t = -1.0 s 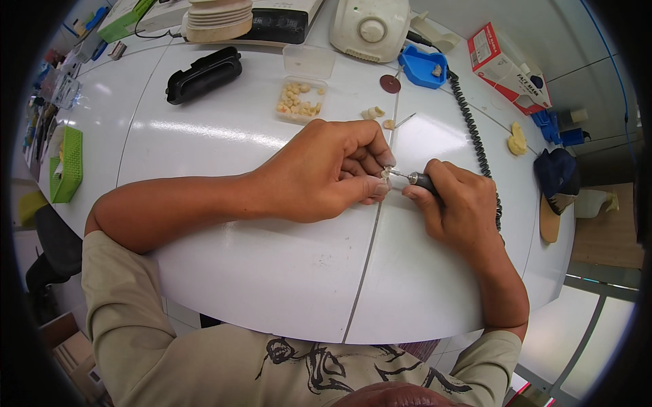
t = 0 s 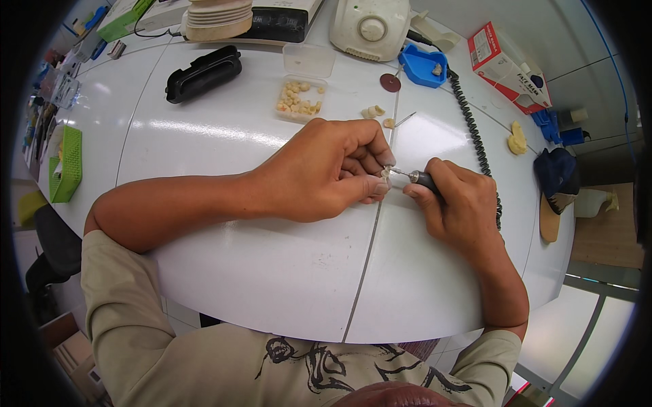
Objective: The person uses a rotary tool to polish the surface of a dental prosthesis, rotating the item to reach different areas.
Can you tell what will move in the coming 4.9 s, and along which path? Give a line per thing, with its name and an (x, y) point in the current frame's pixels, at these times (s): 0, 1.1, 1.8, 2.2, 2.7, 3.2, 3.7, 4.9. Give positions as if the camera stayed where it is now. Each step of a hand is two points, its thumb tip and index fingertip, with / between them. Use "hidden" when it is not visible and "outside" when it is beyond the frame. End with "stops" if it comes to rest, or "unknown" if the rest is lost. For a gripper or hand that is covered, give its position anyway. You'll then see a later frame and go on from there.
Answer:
black corded rotary handpiece: (424, 180) (447, 155) (436, 171) (429, 179) (426, 180) (421, 178) stops
right hand: (403, 189)/(435, 188) (430, 152)/(453, 167) (412, 177)/(442, 178) (406, 187)/(439, 185) (401, 190)/(434, 186) stops

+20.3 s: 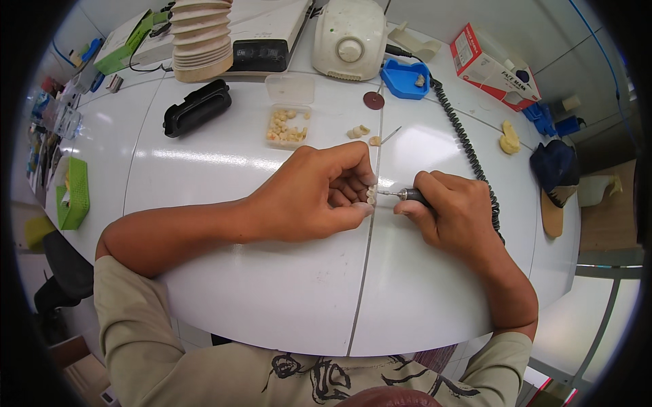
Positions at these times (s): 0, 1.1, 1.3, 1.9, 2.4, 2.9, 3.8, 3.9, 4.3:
left hand: (365, 215)/(362, 189) (369, 213)/(369, 184) (369, 215)/(370, 182) (364, 210)/(369, 181) (362, 207)/(368, 179) (365, 210)/(367, 179) (362, 201)/(370, 175) (361, 201)/(370, 175) (366, 207)/(370, 176)

